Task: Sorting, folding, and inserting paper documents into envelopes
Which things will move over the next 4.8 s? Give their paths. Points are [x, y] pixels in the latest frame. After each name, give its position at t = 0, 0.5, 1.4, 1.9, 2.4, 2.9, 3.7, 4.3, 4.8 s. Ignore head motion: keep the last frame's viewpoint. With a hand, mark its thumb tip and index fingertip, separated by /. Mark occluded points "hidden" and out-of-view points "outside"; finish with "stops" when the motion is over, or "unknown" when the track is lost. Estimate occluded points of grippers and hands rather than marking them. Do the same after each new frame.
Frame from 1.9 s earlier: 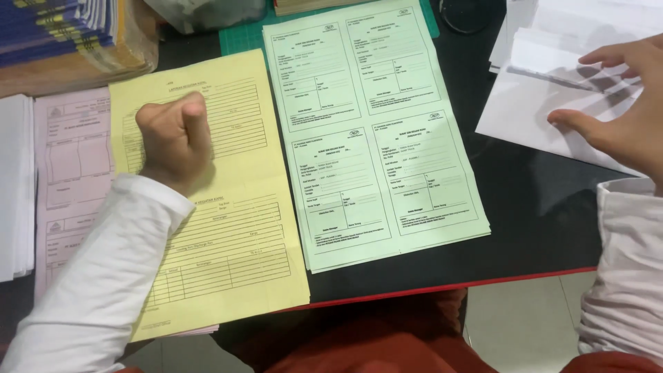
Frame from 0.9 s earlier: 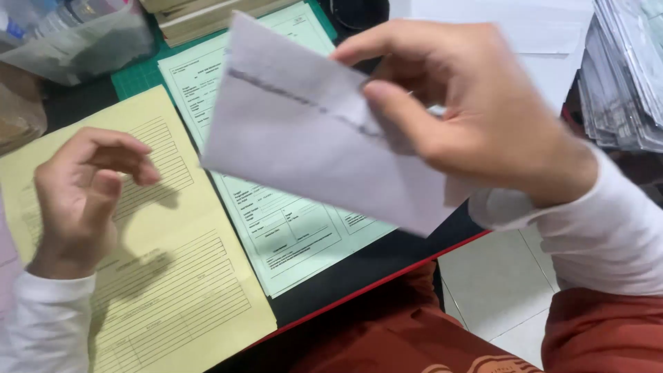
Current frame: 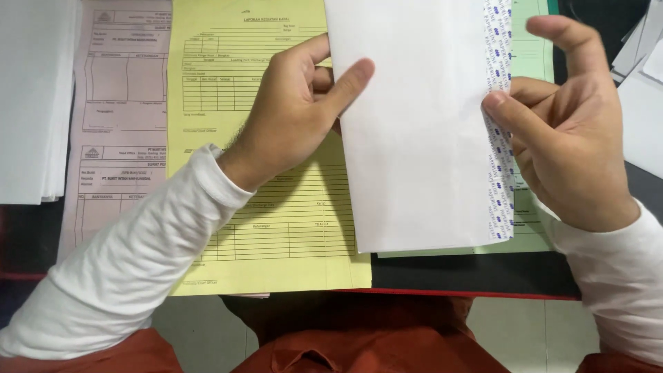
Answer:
white envelope: [414, 124] [416, 128] [429, 156] [431, 149] [433, 146] [419, 122] [434, 112] [418, 99] [418, 110]
folded pink form: hidden hidden hidden hidden hidden [479, 128] [498, 110] [476, 98] [478, 106]
left hand: [372, 73]/[377, 56] [357, 51]/[360, 96] [394, 120]/[394, 109] [386, 110]/[361, 143] [383, 96]/[350, 135] [365, 81]/[357, 107] [374, 82]/[368, 87] [369, 84]/[361, 57] [369, 85]/[359, 54]
right hand: [492, 98]/[521, 36] [456, 125]/[459, 113] [457, 131]/[456, 143] [467, 124]/[466, 127] [465, 122]/[465, 127] [505, 104]/[506, 112] [524, 82]/[526, 102] [472, 100]/[484, 124] [473, 104]/[468, 107]

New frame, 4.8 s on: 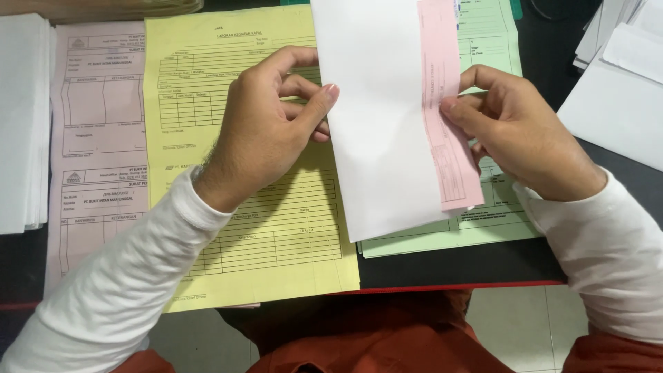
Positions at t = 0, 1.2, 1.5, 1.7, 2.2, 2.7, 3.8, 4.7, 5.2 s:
white envelope: [385, 112] [378, 112] [385, 118] [393, 126] [401, 126] [382, 105] [385, 106] [410, 90] [378, 90]
folded pink form: [445, 104] [437, 108] [444, 116] [454, 125] [463, 121] [439, 103] [438, 104] [482, 87] [424, 95]
left hand: [337, 92]/[326, 62] [332, 86]/[324, 61] [345, 107]/[335, 68] [352, 118]/[343, 78] [351, 121]/[345, 76] [339, 102]/[327, 63] [341, 103]/[339, 65] [360, 112]/[342, 70] [321, 82]/[328, 40]
right hand: [442, 103]/[438, 105] [432, 134]/[431, 91] [432, 106]/[428, 80] [444, 90]/[450, 32] [452, 82]/[452, 47] [445, 101]/[440, 44] [436, 126]/[410, 76] [463, 104]/[464, 38] [492, 113]/[500, 31]

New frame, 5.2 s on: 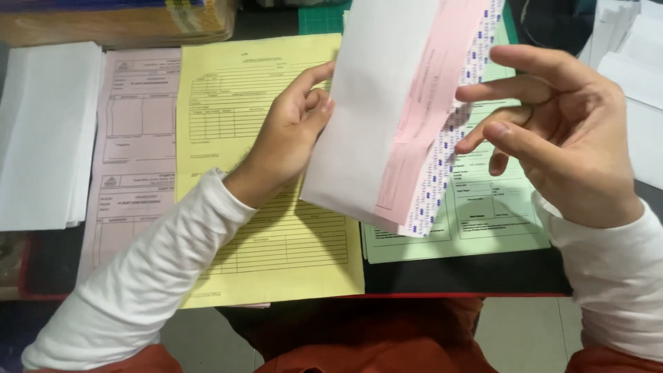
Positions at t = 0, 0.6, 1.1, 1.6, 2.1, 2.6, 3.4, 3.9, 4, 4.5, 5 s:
white envelope: [385, 109] [390, 116] [385, 136] [394, 132] [436, 109] [421, 126] [427, 155] [449, 127] [496, 94] [387, 122] [377, 133]
folded pink form: [427, 114] [416, 129] [400, 148] [390, 151] [436, 157] [417, 175] [385, 199] [377, 184] [379, 185] [382, 255] [382, 255]
left hand: [334, 101]/[341, 65] [375, 132]/[348, 60] [405, 201]/[360, 86] [376, 171]/[375, 155] [396, 164]/[403, 154] [399, 179]/[405, 175] [406, 218]/[384, 225] [378, 186]/[369, 195] [375, 172]/[366, 181] [361, 125]/[363, 97] [338, 127]/[317, 103]
right hand: [487, 130]/[492, 59] [462, 131]/[459, 70] [419, 160]/[424, 136] [405, 179]/[389, 187] [497, 181]/[439, 133] [483, 94]/[444, 77] [453, 126]/[432, 116] [489, 83]/[489, 98] [551, 47]/[550, 52] [449, 125]/[443, 117] [432, 132]/[440, 103]

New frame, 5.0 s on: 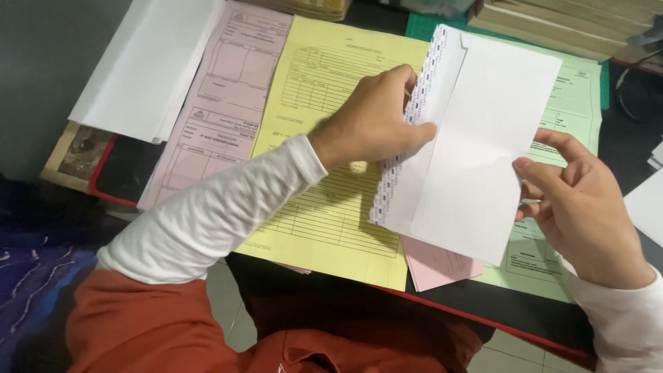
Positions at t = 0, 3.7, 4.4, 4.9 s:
white envelope: [471, 145] [162, 61] stops
folded pink form: [435, 261] [435, 261] [425, 198] [427, 205]
left hand: [432, 129]/[415, 103] [157, 135]/[88, 79] [414, 186]/[438, 149] [390, 213]/[418, 163]
right hand: [517, 161]/[528, 137] [486, 215]/[478, 177] [447, 225]/[438, 186] [478, 190]/[473, 162]

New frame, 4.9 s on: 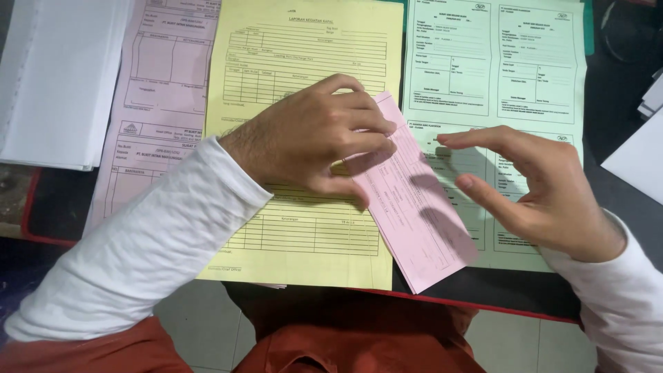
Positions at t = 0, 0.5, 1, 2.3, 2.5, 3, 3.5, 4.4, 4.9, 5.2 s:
folded pink form: [406, 195] [416, 191] [419, 198] [469, 108] [483, 111] [514, 111] [474, 101] [370, 117] [356, 123] [355, 128]
left hand: [365, 213]/[389, 153] [388, 201]/[359, 161] [379, 215]/[410, 152] [409, 141]/[417, 99] [412, 142]/[413, 121] [415, 149]/[409, 158] [342, 75]/[350, 19] [411, 231]/[430, 181] [408, 229]/[417, 180] [399, 225]/[410, 183]
right hand: [458, 178]/[450, 146] [470, 156]/[456, 130] [443, 199]/[438, 157] [540, 142]/[599, 78] [525, 136]/[579, 51] [544, 145]/[527, 108] [643, 87]/[545, 34] [461, 179]/[457, 153] [445, 169]/[431, 160] [432, 176]/[425, 162]

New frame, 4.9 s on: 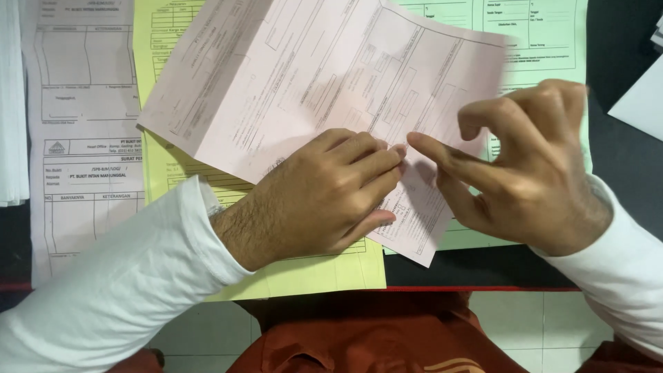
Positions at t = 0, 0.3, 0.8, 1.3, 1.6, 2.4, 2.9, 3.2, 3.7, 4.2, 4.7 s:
folded pink form: [326, 104] [324, 108] [325, 96] [321, 101] [330, 95] [344, 83] [332, 96] [373, 142] [423, 146] [400, 141] [393, 137]
left hand: [395, 221]/[399, 165] [386, 216]/[392, 169] [391, 262]/[370, 204] [368, 307]/[321, 264] [340, 242]/[366, 168] [372, 208]/[377, 155] [361, 243]/[376, 122] [368, 275]/[400, 170] [379, 302]/[413, 204] [378, 287]/[406, 211] [367, 290]/[389, 222]
right hand: [428, 149]/[411, 142] [417, 157]/[406, 141] [467, 60]/[467, 52] [439, 80]/[464, 60] [441, 84]/[462, 45] [470, 131]/[469, 64] [454, 79]/[480, 35] [498, 66]/[498, 67] [524, 102]/[510, 63] [430, 216]/[390, 144] [354, 210]/[305, 143]

